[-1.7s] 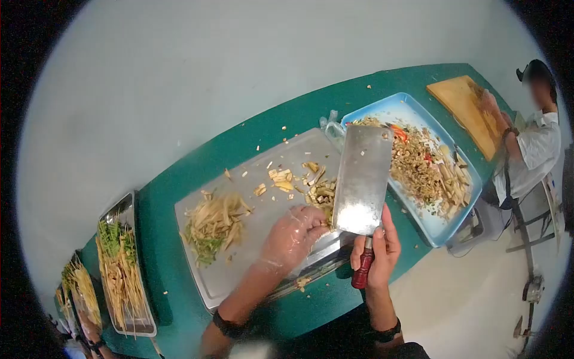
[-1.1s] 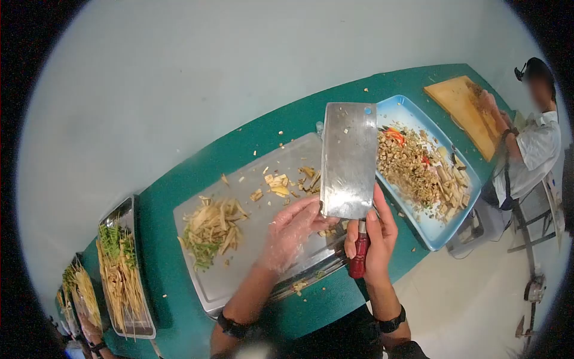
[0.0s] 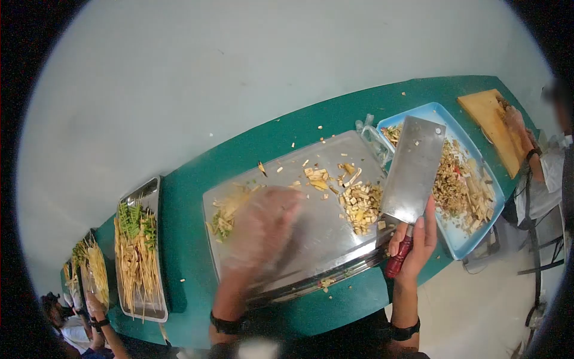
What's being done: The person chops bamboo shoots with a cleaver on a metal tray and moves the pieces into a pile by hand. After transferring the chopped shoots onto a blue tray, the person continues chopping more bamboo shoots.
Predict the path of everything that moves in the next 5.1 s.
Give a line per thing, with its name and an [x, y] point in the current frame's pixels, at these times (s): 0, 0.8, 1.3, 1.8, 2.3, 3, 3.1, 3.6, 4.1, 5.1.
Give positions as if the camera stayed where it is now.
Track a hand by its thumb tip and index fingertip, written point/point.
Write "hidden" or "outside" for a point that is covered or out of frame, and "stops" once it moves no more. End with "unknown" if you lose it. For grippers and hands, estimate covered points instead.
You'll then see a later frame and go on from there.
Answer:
cleaver with red handle: [411, 180] [404, 182] [403, 182] [402, 183] [401, 183] [401, 183] [400, 183] stops
small bunch of bamboo shoot strips: hidden hidden hidden [317, 231] [320, 230] [324, 237] [325, 239] [327, 241] [329, 238] [335, 235]
left hand: [299, 210]/[292, 200] [233, 201]/[227, 194] [223, 192]/[221, 185] [317, 248]/[310, 230] [323, 239]/[321, 224] [329, 242]/[329, 233] [330, 242]/[328, 235] [327, 245]/[325, 237] [332, 243]/[332, 234] [338, 240]/[339, 229]
right hand: [421, 218]/[429, 196] [415, 219]/[421, 196] [414, 220]/[417, 196] [413, 219]/[417, 197] [412, 219]/[417, 197] [411, 220]/[415, 196] [411, 220]/[415, 196] [411, 221]/[416, 197] [411, 220]/[415, 197] [404, 225]/[411, 200]

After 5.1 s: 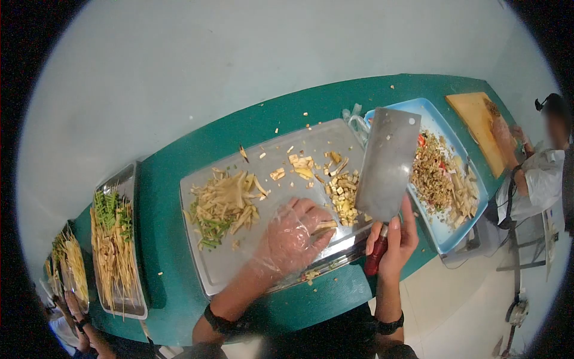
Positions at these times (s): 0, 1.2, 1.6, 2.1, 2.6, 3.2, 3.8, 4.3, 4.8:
cleaver with red handle: [387, 176] [325, 199] [316, 181] [337, 199] [321, 198] [339, 198] [313, 195] [329, 199] [313, 203]
small bunch of bamboo shoot strips: [322, 226] [318, 236] [321, 233] [312, 235] [310, 236] [303, 236] stops
left hand: [325, 232]/[327, 220] [315, 242]/[315, 234] [313, 242]/[314, 233] [313, 241]/[310, 230] [312, 241]/[308, 236] [305, 241]/[301, 232] stops
right hand: [395, 217]/[401, 192] [342, 249]/[340, 221] [333, 226]/[332, 198] [352, 253]/[354, 225] [336, 246]/[335, 217] [349, 248]/[355, 218] [329, 244]/[328, 215] [342, 251]/[344, 222] [332, 260]/[332, 230]

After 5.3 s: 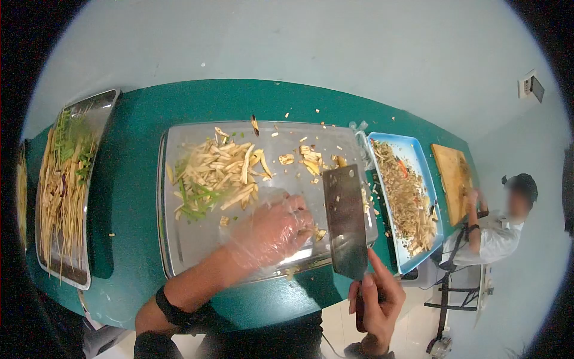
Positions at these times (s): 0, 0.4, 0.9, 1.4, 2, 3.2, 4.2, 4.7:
cleaver with red handle: [347, 231] [341, 257] [339, 258] [342, 265] [335, 242] [355, 258] [334, 247] [357, 258]
right hand: [369, 278]/[369, 251] [362, 302]/[359, 276] [364, 307]/[358, 277] [366, 310]/[362, 279] [362, 284]/[354, 258] [382, 306]/[378, 277] [362, 296]/[354, 265] [379, 309]/[374, 278]

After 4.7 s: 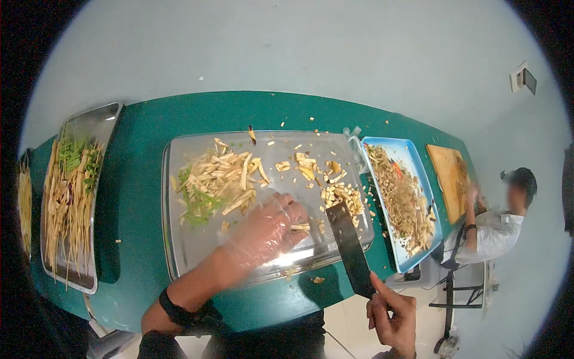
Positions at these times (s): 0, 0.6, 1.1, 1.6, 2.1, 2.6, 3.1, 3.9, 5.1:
cleaver with red handle: [352, 256] [331, 255] [326, 237] [328, 248] [330, 254] [326, 245] [340, 238] [321, 247] [322, 244]
right hand: [376, 305]/[369, 274] [358, 300]/[351, 273] [353, 279]/[343, 251] [355, 296]/[348, 266] [356, 298]/[350, 271] [352, 286]/[342, 259] [361, 288]/[357, 257] [343, 298]/[340, 266] [349, 290]/[342, 261]

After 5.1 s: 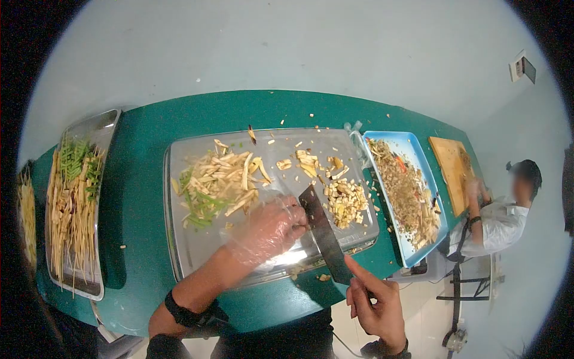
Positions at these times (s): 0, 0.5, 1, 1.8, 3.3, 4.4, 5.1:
cleaver with red handle: [326, 241] [329, 239] [354, 233] [334, 244] [325, 241] stops
right hand: [354, 288]/[347, 258] [355, 286]/[348, 254] [369, 286]/[369, 253] [361, 288]/[352, 262] [349, 291]/[344, 260] [351, 288]/[347, 258] [349, 285]/[342, 259]

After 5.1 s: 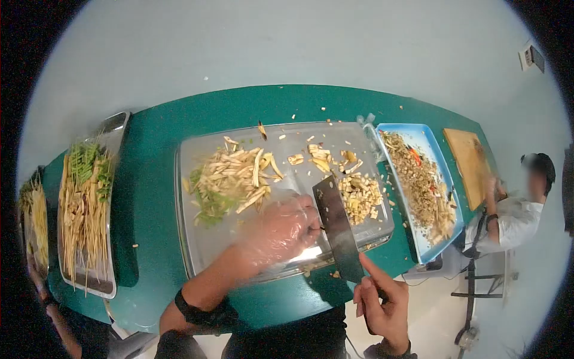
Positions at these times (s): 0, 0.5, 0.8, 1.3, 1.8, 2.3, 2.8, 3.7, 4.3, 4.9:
cleaver with red handle: [341, 236] [338, 230] [330, 191] [395, 172] [353, 189] [347, 174] [413, 143] [422, 148] [424, 147] [416, 145]
small bunch of bamboo shoot strips: [318, 228] [314, 229] [315, 230] [329, 227] [328, 225] [331, 225] [338, 226] hidden hidden hidden
left hand: [313, 234]/[308, 228] [318, 233]/[315, 228] [316, 234]/[313, 230] [324, 232]/[323, 228] [323, 233]/[326, 224] [324, 232]/[328, 225] [332, 235]/[338, 223] [338, 287]/[349, 274] [351, 272]/[354, 264] [271, 164]/[262, 154]
right hand: [361, 284]/[355, 256] [363, 280]/[357, 250] [348, 246]/[347, 213] [411, 214]/[411, 189] [368, 243]/[369, 215] [358, 225]/[360, 196] [417, 179]/[420, 155] [421, 179]/[427, 159] stops

